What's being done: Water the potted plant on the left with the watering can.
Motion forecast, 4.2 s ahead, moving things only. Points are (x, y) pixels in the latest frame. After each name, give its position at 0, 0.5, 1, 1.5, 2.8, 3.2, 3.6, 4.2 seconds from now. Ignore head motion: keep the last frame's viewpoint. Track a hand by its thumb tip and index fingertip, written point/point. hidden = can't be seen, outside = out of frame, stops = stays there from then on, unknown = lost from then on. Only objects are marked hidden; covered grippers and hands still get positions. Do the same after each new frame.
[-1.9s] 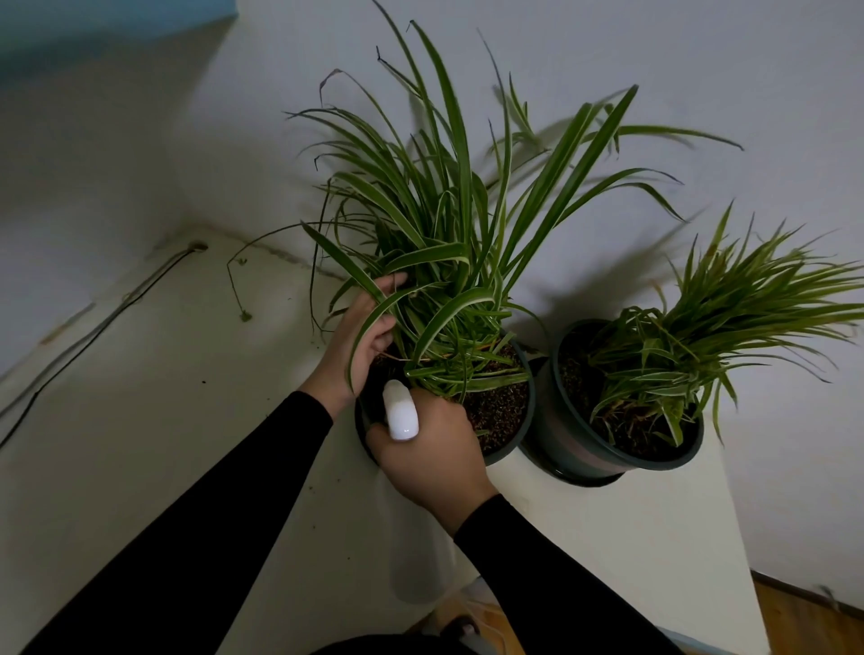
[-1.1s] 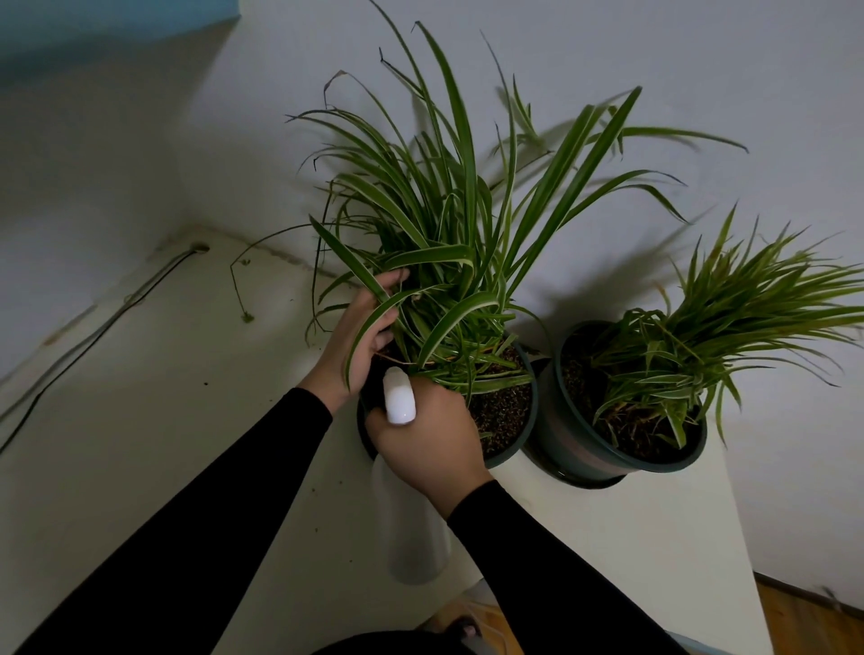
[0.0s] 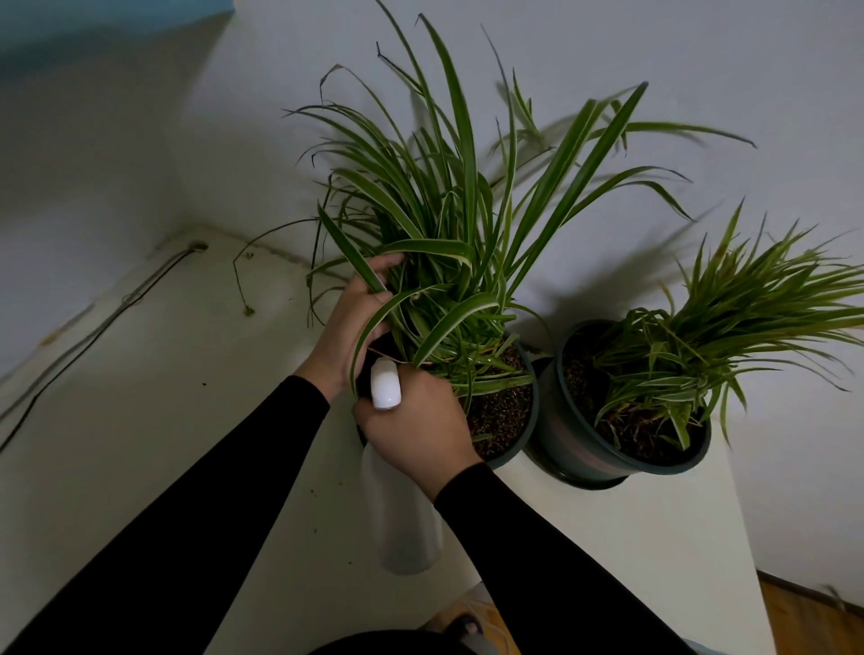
translucent spray bottle with white nozzle: (398, 483) (393, 480) (395, 491) (414, 509) (453, 559) (468, 565) (490, 570) (519, 553)
left hand: (400, 297)/(408, 263) (394, 297)/(407, 263) (386, 301)/(398, 270) (385, 310)/(380, 280) (333, 381)/(337, 378) (342, 403)/(346, 444) (378, 419)/(377, 419) (424, 414)/(420, 409)
right hand: (366, 402)/(383, 400) (356, 389)/(374, 389) (366, 408)/(385, 408) (382, 428)/(408, 434) (420, 469)/(449, 482) (437, 481)/(465, 493) (458, 488)/(482, 497) (486, 473)/(510, 486)

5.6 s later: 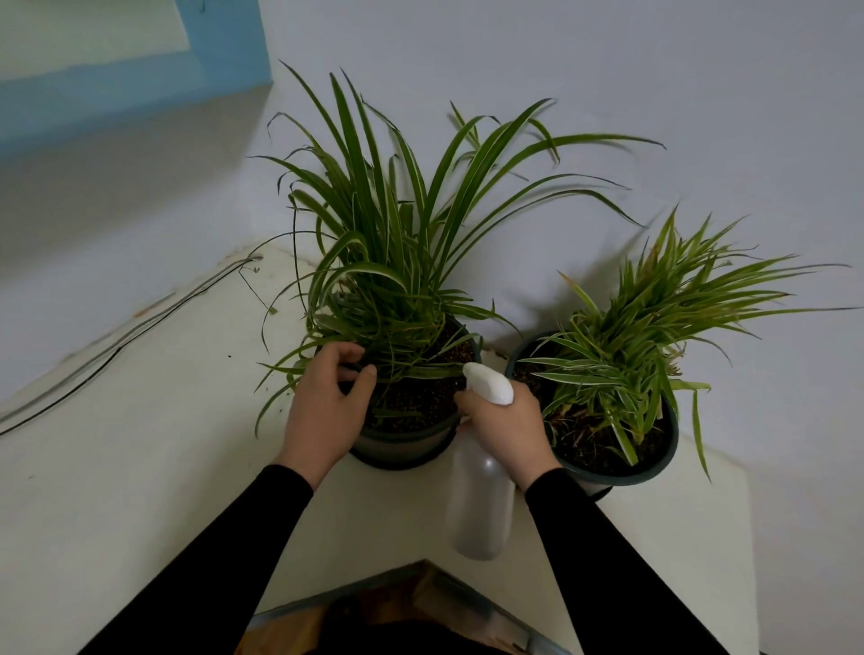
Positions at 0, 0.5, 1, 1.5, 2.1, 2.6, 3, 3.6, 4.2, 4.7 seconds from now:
translucent spray bottle with white nozzle: (482, 470) (494, 445) (502, 435) (491, 474) (479, 496) (485, 505) (512, 505) (514, 486) (505, 480) (491, 478)
left hand: (370, 366)/(363, 352) (371, 367)/(363, 352) (373, 363)/(365, 349) (383, 364)/(373, 349) (392, 371)/(388, 355) (411, 373)/(409, 357) (446, 380)/(443, 364) (488, 417)/(488, 395) (503, 453)/(496, 398) (493, 457)/(487, 399)
right hand: (458, 396)/(463, 403) (476, 383)/(481, 382) (478, 366)/(480, 369) (458, 407)/(473, 420) (447, 432)/(456, 441) (460, 439)/(467, 447) (499, 441)/(506, 452) (506, 468)/(520, 443) (496, 460)/(504, 437) (485, 467)/(490, 442)

